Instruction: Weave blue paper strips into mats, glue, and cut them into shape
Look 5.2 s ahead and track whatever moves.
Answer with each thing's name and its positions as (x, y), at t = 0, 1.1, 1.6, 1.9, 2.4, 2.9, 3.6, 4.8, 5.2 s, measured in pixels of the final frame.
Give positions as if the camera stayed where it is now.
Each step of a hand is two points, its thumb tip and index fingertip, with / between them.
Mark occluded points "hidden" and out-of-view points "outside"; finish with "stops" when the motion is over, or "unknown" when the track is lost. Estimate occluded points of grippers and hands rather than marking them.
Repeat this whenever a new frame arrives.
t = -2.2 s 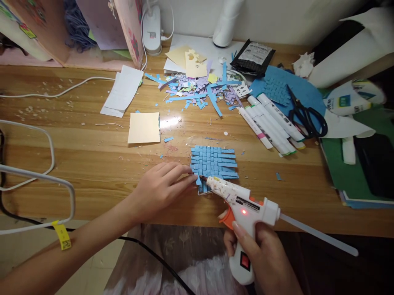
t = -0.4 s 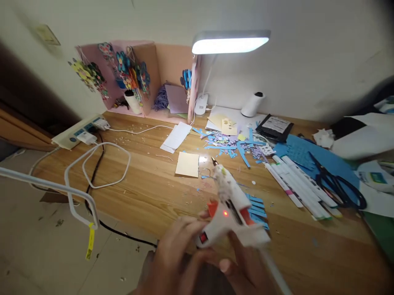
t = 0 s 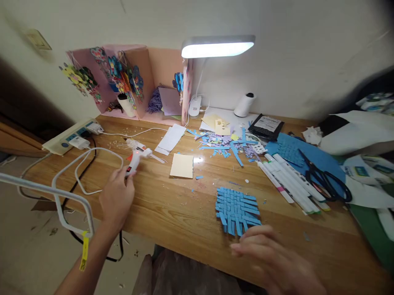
white hot glue gun: (136, 154) (128, 153) stops
blue woven paper mat: (235, 209) (240, 204) (240, 202) (239, 202) (240, 202) (239, 204) stops
left hand: (133, 173)/(132, 167) (219, 215)/(227, 208) (221, 212)/(227, 207) (219, 214)/(226, 210) (220, 214)/(226, 210) (217, 214)/(222, 213) (220, 219)/(223, 214) (213, 222)/(225, 217) (210, 224)/(225, 217)
right hand: (254, 267)/(238, 257) (240, 220)/(237, 217) (241, 216)/(238, 220) (241, 217)/(239, 222) (238, 216)/(233, 214) (232, 212)/(227, 211) (232, 214)/(228, 214) (238, 219)/(231, 217) (239, 220)/(231, 216)

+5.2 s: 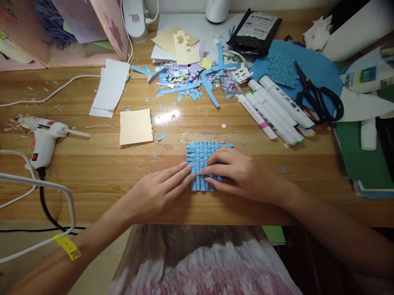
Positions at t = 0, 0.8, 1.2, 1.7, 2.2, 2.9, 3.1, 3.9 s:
blue woven paper mat: (205, 166) (207, 165) (206, 166) (206, 166) (206, 165) (206, 166) (205, 166) (196, 181)
left hand: (178, 190)/(194, 178) (183, 196)/(195, 179) (186, 194)/(196, 177) (185, 193)/(195, 177) (185, 194)/(196, 179) (188, 198)/(204, 185) (163, 190)/(179, 168) (38, 170)/(38, 175)
right hand: (209, 179)/(201, 176) (234, 171)/(228, 180) (223, 176)/(217, 172) (227, 173)/(220, 173) (219, 173)/(215, 171) (218, 180)/(214, 180) (220, 187)/(214, 186) (217, 206)/(199, 205)

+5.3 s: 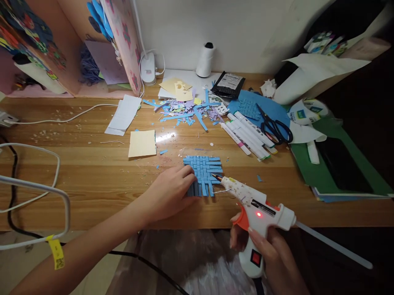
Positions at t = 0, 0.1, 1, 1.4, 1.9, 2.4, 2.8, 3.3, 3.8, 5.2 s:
white hot glue gun: (260, 215) (262, 217) (256, 217) (236, 206) (234, 204) (233, 204) (233, 204) (253, 211) (269, 213) (245, 205)
left hand: (199, 197)/(196, 184) (199, 192)/(197, 185) (197, 177)/(195, 183) (196, 176)/(194, 183) (196, 175)/(194, 183) (196, 175)/(195, 182) (196, 179)/(196, 182) (193, 184)/(194, 187) (203, 219)/(195, 191) (199, 179)/(201, 181)
right hand: (245, 224)/(235, 226) (247, 225)/(236, 229) (242, 226)/(238, 251) (230, 217)/(232, 239) (228, 214)/(231, 236) (226, 214)/(234, 239) (227, 215)/(232, 238) (243, 221)/(236, 231) (257, 219)/(243, 214) (238, 215)/(229, 215)

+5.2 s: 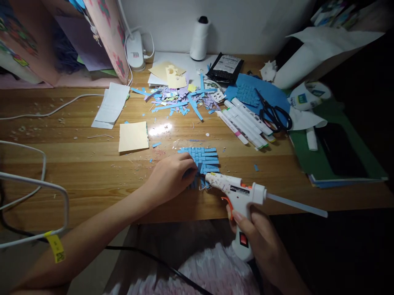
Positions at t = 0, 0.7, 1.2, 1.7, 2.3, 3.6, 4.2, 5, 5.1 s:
white hot glue gun: (240, 197) (241, 197) (259, 199) (263, 197) (274, 199) hidden (268, 201) (250, 199) (250, 198)
left hand: (194, 171)/(196, 173) (201, 177)/(199, 178) (198, 184)/(201, 178) (202, 203)/(202, 190) (204, 175)/(202, 172) (201, 177)/(206, 176) (206, 179)/(204, 178) (206, 167)/(204, 171) (206, 167)/(204, 170)
right hand: (234, 207)/(224, 206) (234, 204)/(225, 209) (251, 210)/(234, 205) (253, 207)/(237, 201) (261, 206)/(244, 204) unknown

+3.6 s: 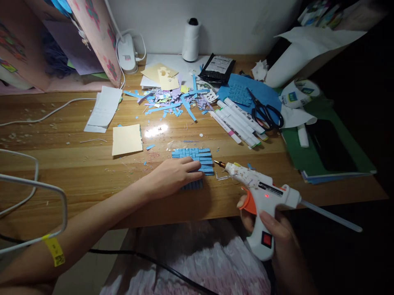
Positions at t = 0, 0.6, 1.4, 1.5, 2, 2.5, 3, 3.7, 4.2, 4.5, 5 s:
white hot glue gun: hidden (260, 200) (243, 198) (242, 197) (241, 195) (249, 197) (241, 192) (247, 193) (249, 194) (243, 192) (250, 193)
left hand: (195, 178)/(200, 177) (200, 180)/(198, 179) (200, 168)/(198, 172) stops

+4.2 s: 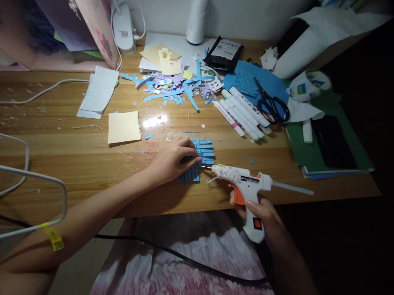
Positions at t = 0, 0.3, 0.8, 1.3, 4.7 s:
white hot glue gun: (249, 187) (243, 185) (250, 186) (255, 188) (185, 164)
blue woven paper mat: (194, 159) (194, 159) (194, 159) (193, 159) (162, 154)
left hand: (201, 159)/(198, 162) (201, 159)/(198, 162) (201, 160)/(198, 163) (201, 160)/(199, 162) (154, 199)/(159, 187)
right hand: (242, 197)/(230, 196) (237, 194)/(227, 195) (243, 194)/(234, 193) (251, 193)/(237, 200) unknown

